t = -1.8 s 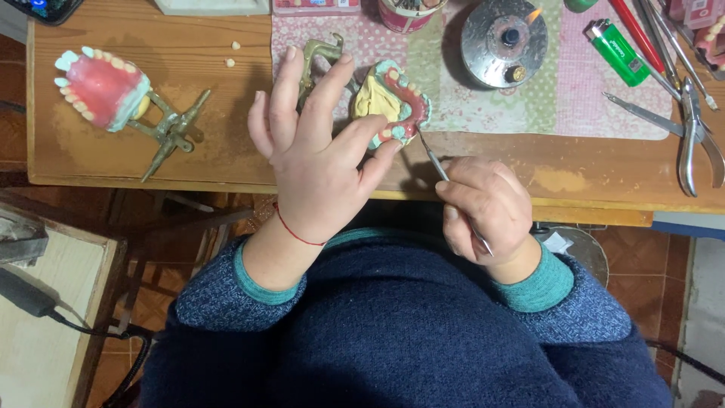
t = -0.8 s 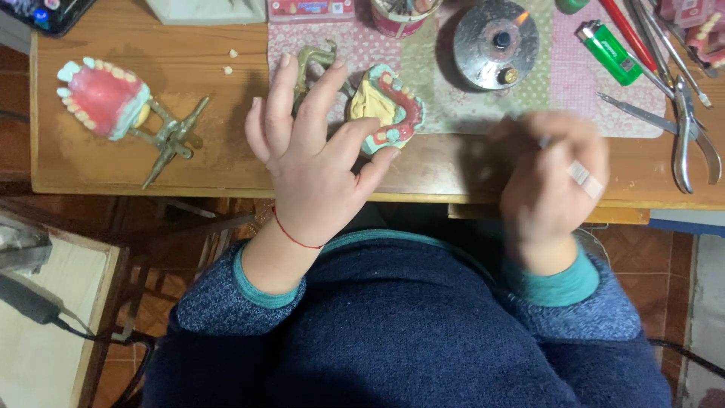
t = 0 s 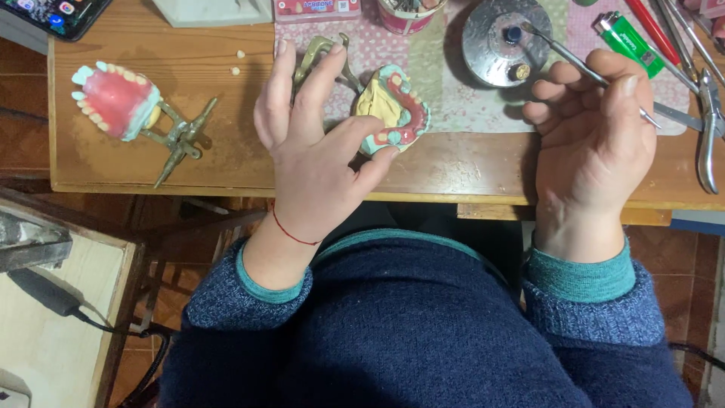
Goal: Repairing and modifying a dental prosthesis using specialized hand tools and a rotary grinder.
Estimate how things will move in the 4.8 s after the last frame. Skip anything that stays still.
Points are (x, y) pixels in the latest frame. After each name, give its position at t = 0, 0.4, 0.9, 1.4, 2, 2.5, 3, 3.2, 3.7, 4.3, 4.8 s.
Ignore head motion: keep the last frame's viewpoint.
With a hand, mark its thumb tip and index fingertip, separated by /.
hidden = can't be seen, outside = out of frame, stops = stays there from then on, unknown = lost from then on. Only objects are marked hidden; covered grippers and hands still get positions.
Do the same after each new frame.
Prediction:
lower denture model on brass articulator: (390, 108) (388, 108) (387, 110) (386, 108) (387, 113) (342, 95) (255, 126) (371, 113) (417, 125) (377, 133) (377, 133)
metal wax carving tool: (590, 73) (589, 75) (657, 9) (658, 17) (609, 64) (579, 92) stops
left hand: (395, 147)/(378, 134) (395, 147)/(375, 137) (393, 147)/(370, 138) (392, 147)/(372, 132) (389, 163)/(360, 133) (355, 151)/(308, 122) (286, 184)/(219, 165) (369, 166)/(326, 141) (411, 169)/(385, 139) (343, 201)/(326, 172) (194, 64)/(204, 72)
right hand: (631, 86)/(594, 81) (630, 90)/(593, 82) (691, 16)/(651, 22) (679, 25)/(655, 25) (588, 103)/(597, 91) (480, 168)/(486, 137) (319, 178)/(358, 80) (410, 180)/(474, 98) (660, 246)/(709, 237) (615, 200)/(647, 190) (483, 151)/(495, 152)

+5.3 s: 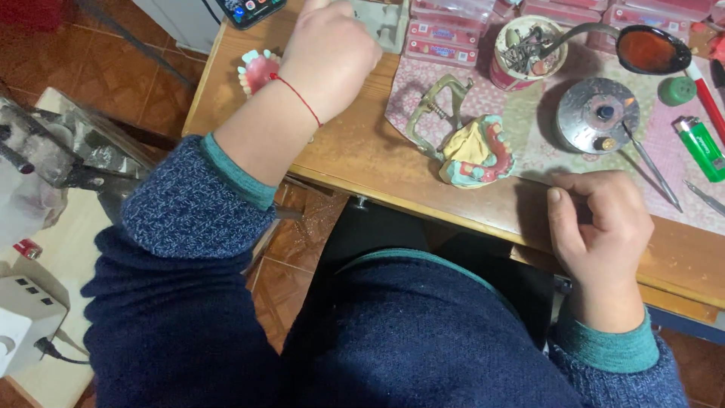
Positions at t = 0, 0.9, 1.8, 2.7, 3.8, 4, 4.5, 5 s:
small artificial tooth: hidden hidden (505, 169) (512, 191) (408, 154) (407, 157) (455, 170) (494, 200)
left hand: (361, 56)/(357, 64) (357, 82)/(350, 84) (508, 174)/(516, 159) (510, 190)/(520, 184) (426, 158)/(415, 146) (421, 159)/(408, 146) (459, 172)/(456, 160) (499, 205)/(505, 192)
right hand: (557, 187)/(562, 188) (558, 185)/(562, 186) (517, 177)/(510, 166) (519, 191)/(519, 195) outside/(682, 144) unknown

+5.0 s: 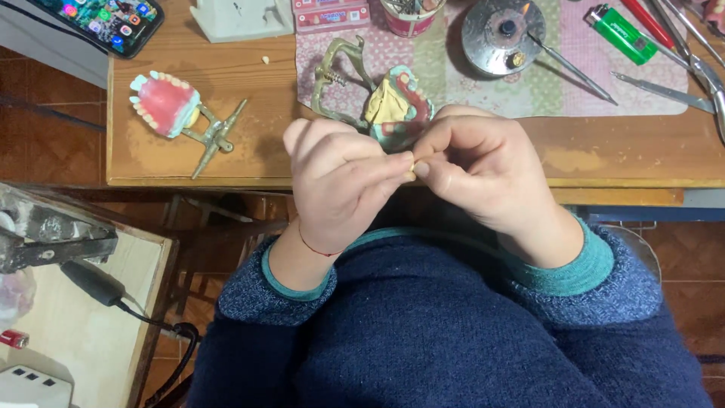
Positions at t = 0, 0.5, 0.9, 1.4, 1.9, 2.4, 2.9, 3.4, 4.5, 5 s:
small artificial tooth: (412, 169) (432, 196) (434, 188) (440, 182) (448, 187) (441, 186) (447, 195) (270, 194) hidden hidden
left hand: (413, 174)/(408, 162) (425, 205)/(425, 193) (425, 190)/(430, 181) (425, 190)/(440, 169) (431, 202)/(442, 181) (436, 188)/(439, 177) (437, 197)/(442, 186) (278, 187)/(268, 186) (269, 220)/(256, 220) (265, 360)/(257, 351)
right hand: (421, 169)/(419, 170) (437, 196)/(439, 199) (440, 194)/(437, 193) (446, 189)/(440, 184) (449, 192)/(446, 193) (448, 192)/(442, 191) (450, 195)/(448, 198) outside (361, 254)/(352, 247) (307, 283)/(312, 287)

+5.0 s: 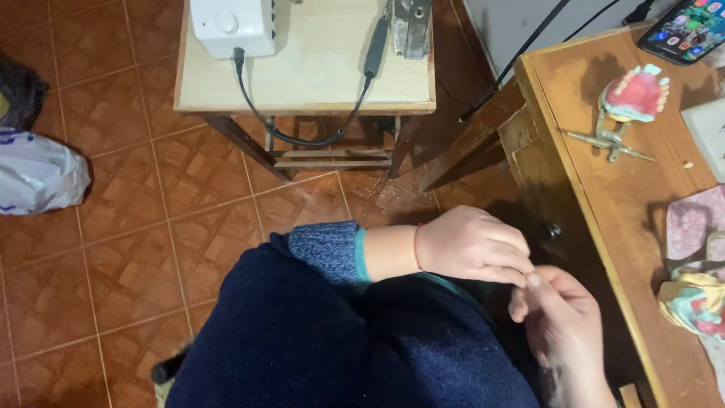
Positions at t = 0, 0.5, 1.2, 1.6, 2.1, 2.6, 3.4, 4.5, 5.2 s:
black corded rotary handpiece: (376, 45) (376, 45) (377, 72) (464, 189) (511, 249) (612, 297) (630, 307) (632, 299) (463, 174)
pink grinding bur: hidden (408, 11) (420, 82) (429, 131) (474, 202) outside hidden hidden hidden
left hand: (518, 285)/(521, 273) (349, 78)/(344, 79) (390, 85)/(377, 80) (504, 210)/(492, 195) (567, 292)/(550, 280) outside outside outside (401, 139)/(409, 140)
right hand: (535, 277)/(524, 279) (478, 222)/(468, 223) (480, 229)/(471, 233) (456, 230)/(465, 203) (473, 272)/(493, 225) (571, 290)/(566, 273) (584, 292)/(600, 282) (586, 289)/(594, 279) (444, 199)/(465, 173)

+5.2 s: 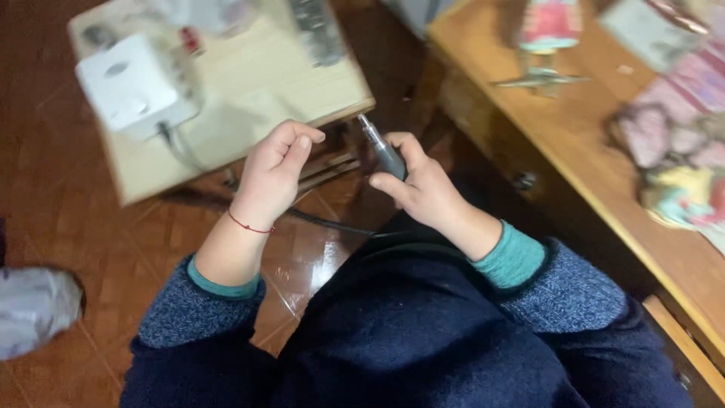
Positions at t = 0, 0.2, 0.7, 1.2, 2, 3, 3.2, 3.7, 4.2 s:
black corded rotary handpiece: (384, 153) (337, 167) (337, 176) (336, 182) (328, 191) (334, 230) (340, 235) (379, 170) (388, 177)
pink grinding bur: hidden (277, 158) (304, 192) (289, 181) (282, 149) (340, 194) (355, 203) (375, 92) (413, 102)
left hand: (311, 139)/(322, 137) (269, 166)/(273, 157) (299, 200)/(304, 195) (292, 184)/(294, 171) (290, 155)/(288, 142) (229, 155)/(230, 131) (218, 156)/(214, 134) (182, 80)/(134, 29) (175, 68)/(153, 35)
right hand: (373, 182)/(387, 152) (329, 193)/(332, 167) (317, 192)/(319, 192) (316, 199)/(316, 197) (309, 211)/(311, 196) (347, 204)/(320, 228) (355, 214)/(322, 240) (367, 183)/(368, 149) (379, 161)/(379, 161)

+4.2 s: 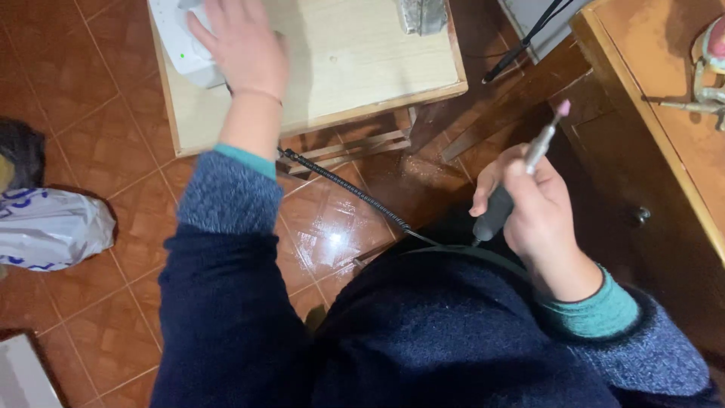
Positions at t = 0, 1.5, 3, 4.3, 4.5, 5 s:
small artificial tooth: hidden (474, 174) (459, 176) (456, 179) stops
black corded rotary handpiece: (510, 189) (507, 187) (477, 183) (468, 189) stops
pink grinding bur: (563, 109) (559, 132) (463, 177) (457, 184) stops
left hand: (270, 35)/outside (472, 184)/(477, 166) (460, 182)/(460, 168) (457, 182)/(453, 174) stops
right hand: (503, 170)/(500, 169) (478, 175)/(475, 177) (450, 190)/(459, 186) (446, 190)/(461, 195) stops

